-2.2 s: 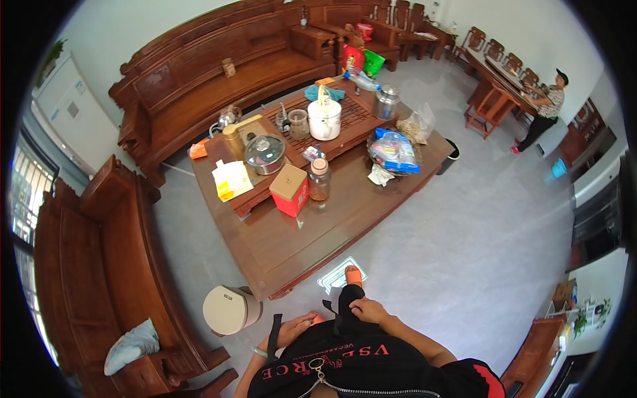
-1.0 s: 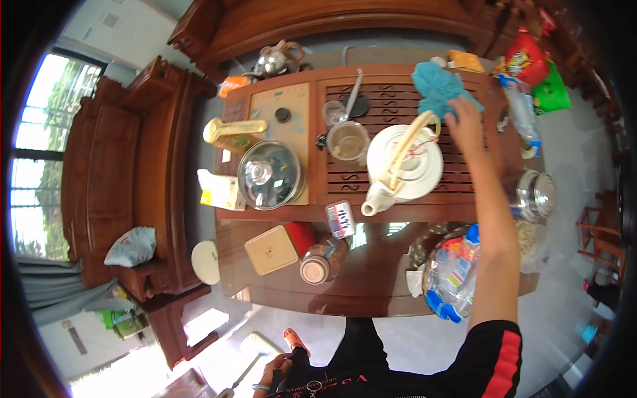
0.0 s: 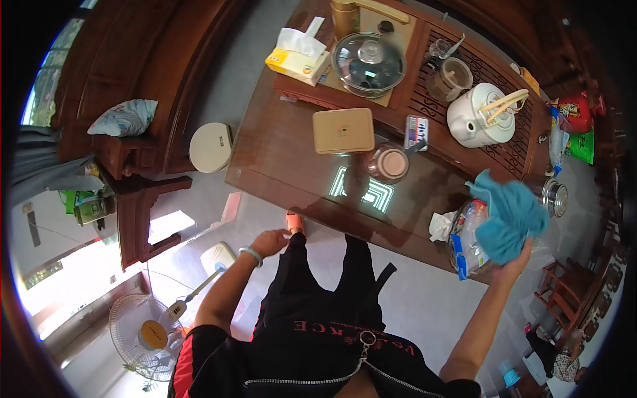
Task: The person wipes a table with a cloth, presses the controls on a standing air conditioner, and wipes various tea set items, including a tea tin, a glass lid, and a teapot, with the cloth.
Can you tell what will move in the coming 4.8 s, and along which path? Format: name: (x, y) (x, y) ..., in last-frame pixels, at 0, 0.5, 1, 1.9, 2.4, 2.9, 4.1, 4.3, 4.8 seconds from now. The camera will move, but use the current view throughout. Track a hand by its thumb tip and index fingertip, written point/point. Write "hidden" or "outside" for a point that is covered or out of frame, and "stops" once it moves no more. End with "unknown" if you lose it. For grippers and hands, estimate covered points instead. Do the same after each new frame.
blue cleaning cloth: (509, 217) (373, 212) (243, 130) (226, 138) stops
translucent water bottle with strap: (385, 163) (385, 163) (385, 163) (392, 165) (400, 200) (305, 174) (218, 149) (224, 171) (292, 172)
pink screw-on bottle cap: (393, 164) (393, 164) (393, 164) (398, 157) (457, 207) (252, 302) (70, 179) (86, 273) hidden
left hand: (287, 240)/(289, 234) (248, 178)/(249, 168) (236, 146)/(227, 137) (221, 177)/(207, 161) (300, 229)/(313, 212) (208, 141)/(283, 128) (142, 157)/(200, 131) (147, 165)/(215, 156) (169, 168)/(238, 173)
right hand: (526, 236)/(522, 224) (358, 216)/(375, 205) (255, 149)/(252, 133) (375, 157)/(402, 148) (427, 204)/(453, 196) (277, 356)/(162, 300) (68, 235)/(70, 106) (132, 345)/(43, 228) unknown

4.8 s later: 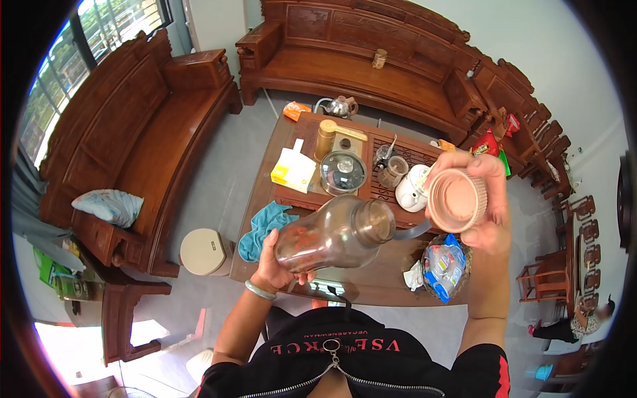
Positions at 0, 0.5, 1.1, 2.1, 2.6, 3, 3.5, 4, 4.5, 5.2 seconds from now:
translucent water bottle with strap: (331, 236) (291, 253) (286, 250) (331, 280) (342, 284) (330, 293) (297, 286) (276, 287) (230, 190) outside
pink screw-on bottle cap: (457, 200) (420, 268) hidden (390, 289) (388, 284) (383, 286) (362, 287) (368, 303) (395, 211) hidden
left hand: (268, 227)/(311, 233) (252, 238)/(278, 228) (268, 251)/(310, 250) (295, 268)/(315, 265) (341, 316)/(330, 273) (337, 335)/(323, 273) (301, 302)/(250, 254) (287, 301)/(215, 226) (275, 255)/(197, 138) (205, 366)/outside
right hand: (467, 238)/(465, 172) (433, 272)/(414, 261) (405, 262)/(399, 255) (401, 260)/(380, 267) (398, 257)/(379, 267) (396, 254)/(374, 265) (391, 242)/(346, 256) (435, 262)/(345, 256) (491, 97)/(330, 119) unknown

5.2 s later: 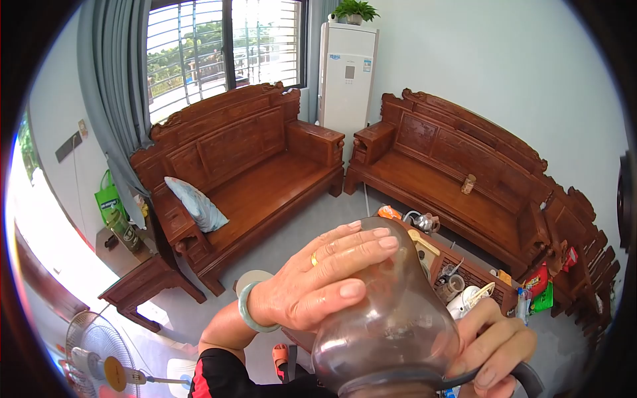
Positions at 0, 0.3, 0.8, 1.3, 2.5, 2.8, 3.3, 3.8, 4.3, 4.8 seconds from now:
translucent water bottle with strap: (383, 313) (401, 326) (461, 342) (537, 347) hidden hidden hidden hidden outside (402, 290)
left hand: (359, 293)/(382, 269) (369, 300)/(403, 283) (404, 316)/(478, 299) (451, 335)/(569, 304) unknown
right hand: outside/(479, 380) outside unknown

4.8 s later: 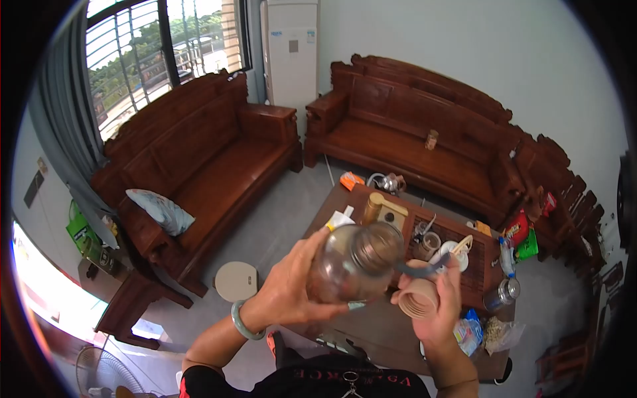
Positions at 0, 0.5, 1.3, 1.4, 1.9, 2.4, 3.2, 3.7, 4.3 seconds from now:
translucent water bottle with strap: (353, 265) (353, 291) (344, 319) (344, 318) (339, 333) (350, 337) (364, 339) (379, 326) hidden
pink screw-on bottle cap: (419, 298) (387, 274) (387, 291) (386, 286) (386, 307) (390, 320) (391, 330) hidden hidden
left hand: (341, 308)/(325, 228) (344, 323)/(340, 264) (341, 336)/(358, 290) (343, 335)/(359, 290) (341, 346)/(352, 304) (346, 349)/(363, 313) (356, 350)/(370, 315) (312, 360)/(315, 343) (270, 368)/(267, 365)
right hand: (448, 272)/(436, 261) (390, 268)/(386, 254) (384, 292)/(378, 258) (389, 294)/(383, 258) (383, 316)/(380, 299) (388, 323)/(388, 311) (388, 341)/(390, 322) (394, 330)/(395, 312) (344, 322)/(340, 308)

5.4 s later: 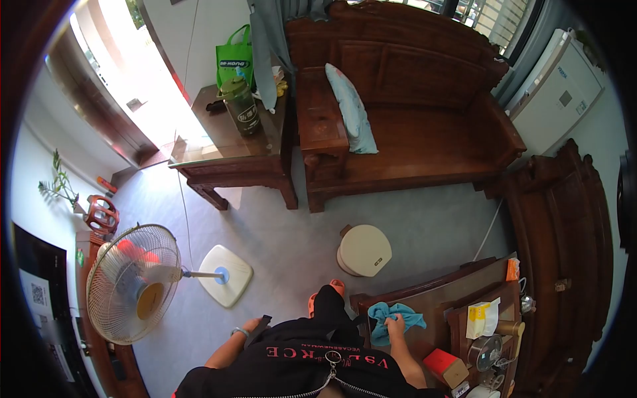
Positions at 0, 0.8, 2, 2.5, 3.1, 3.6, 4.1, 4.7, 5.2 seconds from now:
blue cleaning cloth: (392, 320) (428, 200) (429, 175) (464, 160) (500, 210) (531, 206) (543, 208) (542, 201) (537, 199)
left hand: (269, 325)/(268, 320) (285, 257)/(285, 256) (330, 147)/(335, 149) (417, 141)/(419, 143) (514, 126)/(515, 128) (550, 113)/(556, 106) (552, 108)/(558, 103) (546, 164)/(547, 169) (541, 197)/(533, 201)
right hand: (388, 319)/(393, 313) (449, 189)/(436, 179) (455, 177)/(449, 163) (480, 161)/(472, 157) (511, 213)/(506, 209) (539, 207)/(535, 203) (547, 202)/(544, 199) (549, 208)/(546, 206) (539, 185)/(536, 193)

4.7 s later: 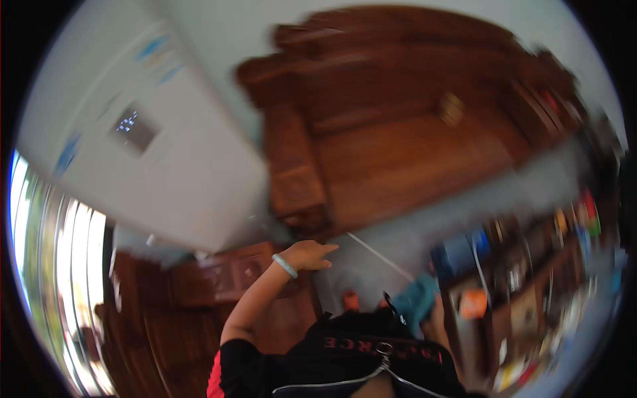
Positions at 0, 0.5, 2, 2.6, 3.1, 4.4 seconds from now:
blue cleaning cloth: (415, 300) (415, 323) outside outside hidden hidden
left hand: (331, 267)/(335, 247) (414, 317)/(410, 319) outside outside unknown
right hand: (435, 288)/(424, 286) (400, 340)/(408, 334) outside outside outside unknown

